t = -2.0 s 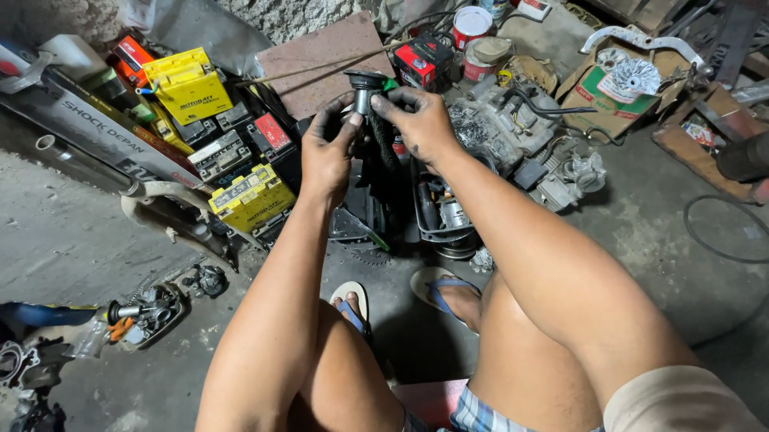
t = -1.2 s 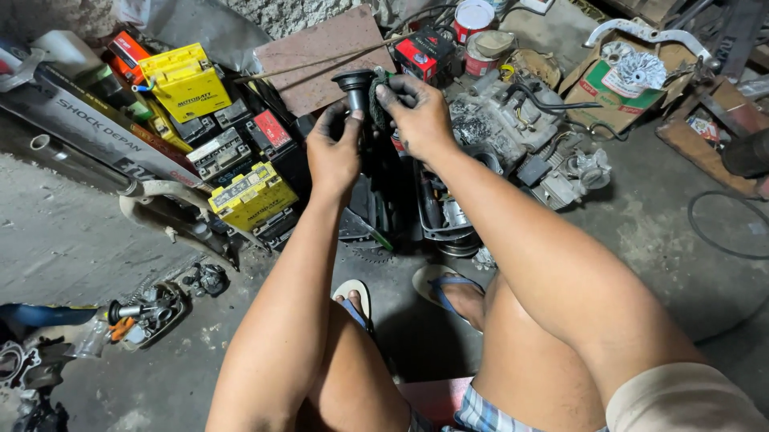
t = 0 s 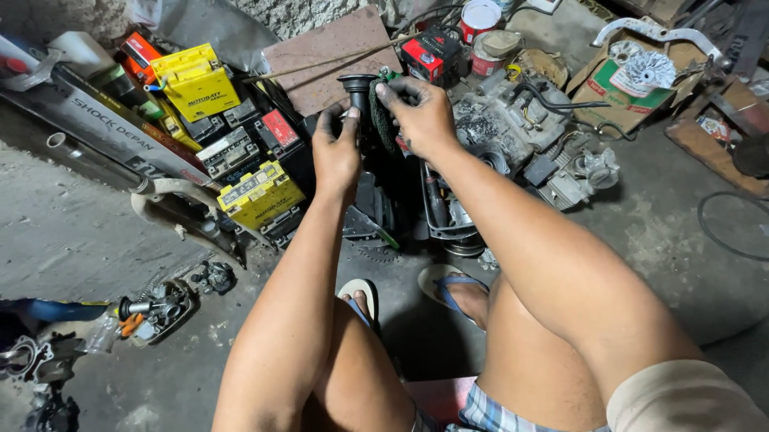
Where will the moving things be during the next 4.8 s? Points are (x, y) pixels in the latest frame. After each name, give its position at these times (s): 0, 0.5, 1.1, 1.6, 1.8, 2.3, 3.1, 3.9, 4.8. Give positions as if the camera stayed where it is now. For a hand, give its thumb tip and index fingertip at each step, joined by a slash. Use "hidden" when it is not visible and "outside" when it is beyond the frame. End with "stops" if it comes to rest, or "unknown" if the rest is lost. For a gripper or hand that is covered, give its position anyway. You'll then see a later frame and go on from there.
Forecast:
dark green rag: (381, 118) (385, 115) (386, 117) (388, 120) (388, 118) (390, 130) (384, 130) (385, 136) (377, 134)
left hand: (354, 115)/(350, 107) (365, 115)/(350, 109) (350, 116)/(360, 117) (364, 115)/(356, 109) (358, 112)/(349, 103) (358, 111)/(353, 105) (369, 115)/(361, 104) (371, 118)/(352, 99) (356, 119)/(349, 105)

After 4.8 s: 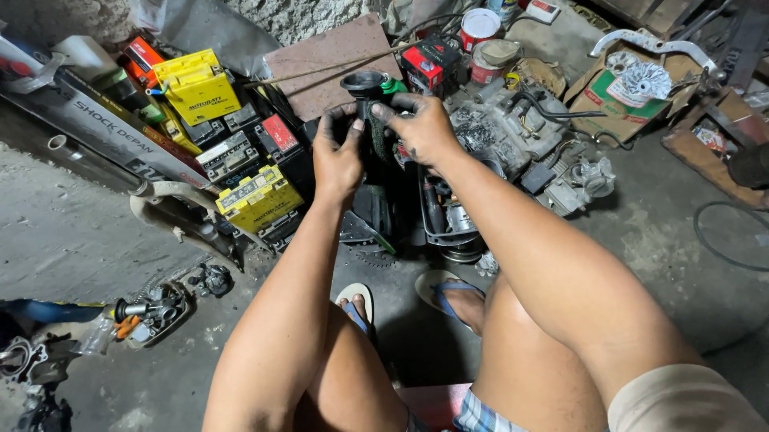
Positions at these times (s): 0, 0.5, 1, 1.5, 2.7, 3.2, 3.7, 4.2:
carburetor slide with black rubber diaphragm: (364, 92) (358, 91) (353, 105) (340, 103) (350, 101) (410, 100) (436, 101) (462, 89)
dark green rag: (381, 137) (381, 139) (396, 129) (392, 156) (401, 210) stops
left hand: (359, 122)/(352, 108) (363, 120)/(348, 104) (347, 133)/(334, 109) (341, 124)/(326, 111) (352, 130)/(343, 115) (408, 131)/(398, 113) (438, 140)/(422, 113) (441, 154)/(431, 128)
right hand: (383, 107)/(391, 106) (381, 110)/(388, 97) (398, 96)/(403, 84) (401, 150)/(407, 138) (406, 114)/(410, 105) (417, 129)/(422, 70) (438, 124)/(451, 63) (461, 105)/(485, 51)

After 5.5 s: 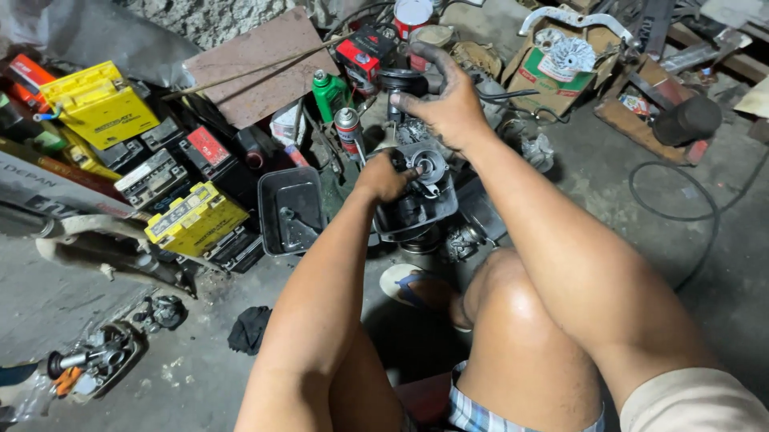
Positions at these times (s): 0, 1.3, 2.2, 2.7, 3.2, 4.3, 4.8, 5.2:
carburetor slide with black rubber diaphragm: (400, 88) (421, 55) (262, 108) (235, 127) stops
metal carburetor body: (423, 169) (377, 128) (272, 159) (255, 162) (254, 160) (246, 155) stops
left hand: (418, 174)/(394, 161) (362, 121)/(353, 132) (238, 147)/(262, 161) (228, 156)/(257, 159) (227, 153)/(267, 159) (209, 146)/(243, 149) (203, 144)/(238, 138) (207, 146)/(237, 141)
right hand: (399, 106)/(413, 47) (408, 82)/(432, 16) (262, 139)/(263, 55) (262, 158)/(241, 78) (249, 156)/(236, 88) (265, 143)/(242, 88) (263, 140)/(254, 113) (259, 145)/(248, 123)

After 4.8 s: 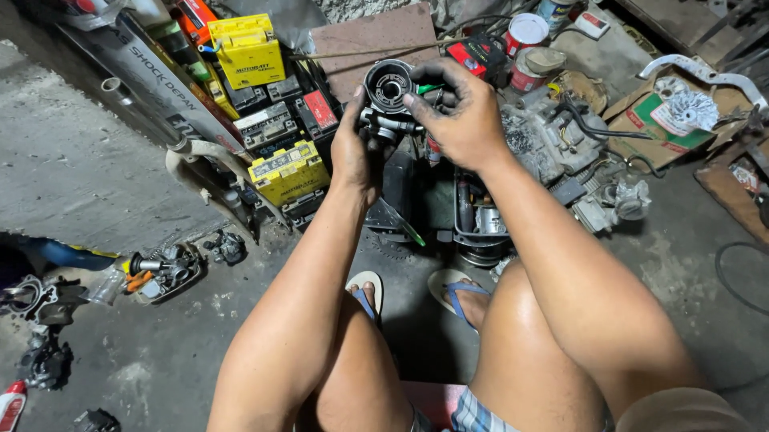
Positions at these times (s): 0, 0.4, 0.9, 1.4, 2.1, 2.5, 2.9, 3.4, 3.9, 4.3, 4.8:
carburetor slide with black rubber diaphragm: (389, 88) (393, 85) (399, 81) (398, 83) (387, 88) (394, 87) (400, 83) (405, 82) (407, 82) (405, 81) (412, 81)
left hand: (354, 94)/(379, 98) (356, 97)/(378, 100) (364, 100)/(373, 99) (361, 102)/(372, 100) (346, 109)/(368, 99) (355, 106)/(376, 100) (360, 104)/(379, 96) (366, 102)/(384, 96) (370, 100)/(386, 92) (368, 100)/(382, 91) (375, 101)/(388, 95)
right hand: (410, 104)/(413, 77) (408, 106)/(408, 84) (401, 113)/(405, 103) (403, 118)/(405, 104) (396, 130)/(395, 104) (401, 128)/(415, 50) (404, 129)/(400, 93) (413, 111)/(417, 103) (421, 105)/(420, 99) (414, 109)/(411, 96) (409, 115)/(417, 101)

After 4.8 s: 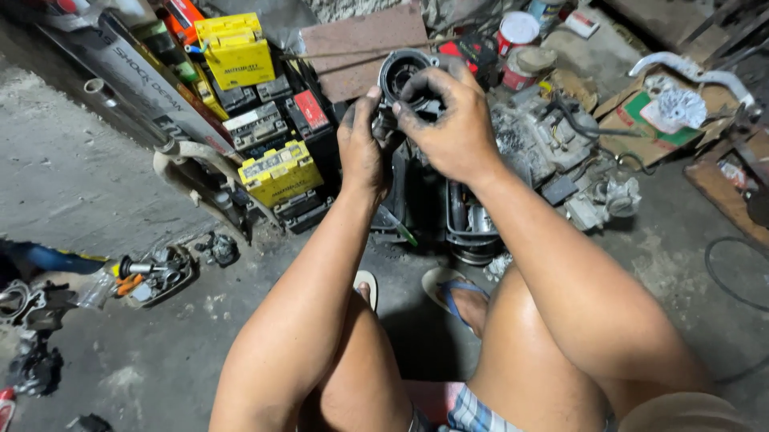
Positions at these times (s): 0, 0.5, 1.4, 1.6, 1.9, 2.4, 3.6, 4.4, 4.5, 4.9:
carburetor slide with black rubber diaphragm: (405, 78) (403, 81) (408, 82) (411, 87) (424, 84) (441, 84) (457, 88) (467, 91) (466, 89) (454, 88)
metal carburetor body: (393, 108) (393, 108) (398, 109) (403, 113) (420, 112) (439, 108) (454, 111) (460, 116) (459, 116) (448, 115)
long coil spring: hidden hidden hidden hidden hidden hidden hidden (495, 66) (491, 66) (470, 70)
left hand: (368, 99)/(382, 93) (363, 99)/(378, 93) (366, 101)/(383, 92) (373, 100)/(392, 96) (400, 98)/(411, 98) (417, 94)/(433, 95) (441, 85)/(435, 98) (440, 93)/(454, 104) (438, 94)/(446, 106) (427, 93)/(434, 105)
right hand: (402, 113)/(410, 99) (398, 122)/(407, 84) (403, 113)/(414, 55) (413, 110)/(431, 49) (438, 96)/(455, 42) (518, 60)/(512, 40) (477, 170)/(488, 162) (493, 75)/(515, 39) (489, 76)/(507, 42) (472, 82)/(482, 45)

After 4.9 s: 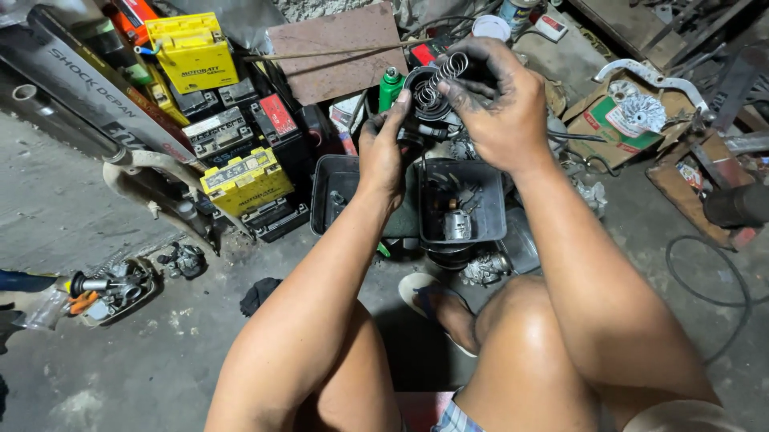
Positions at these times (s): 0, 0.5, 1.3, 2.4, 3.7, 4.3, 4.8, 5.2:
carburetor slide with black rubber diaphragm: (427, 95) (425, 94) (422, 93) (401, 86) (407, 91) (415, 94) (408, 100) hidden
metal carburetor body: (422, 122) (420, 122) (418, 121) (401, 114) (405, 118) (413, 120) stops
long coil spring: (442, 78) (436, 82) (428, 92) (405, 73) (412, 80) (419, 92) (414, 99) hidden
black round carburetor cap: hidden hidden hidden (434, 174) (494, 62) (457, 60) (433, 76) (426, 76)
left hand: (399, 100)/(407, 111) (399, 101)/(407, 112) (394, 98)/(413, 105) (375, 92)/(395, 103) (382, 100)/(400, 103) stops
right hand: (444, 91)/(453, 53) (438, 97)/(444, 60) (429, 112)/(439, 51) (449, 204)/(449, 188) (489, 53)/(503, 6) (434, 73)/(470, 5) (411, 90)/(427, 32) (405, 95)/(418, 47)

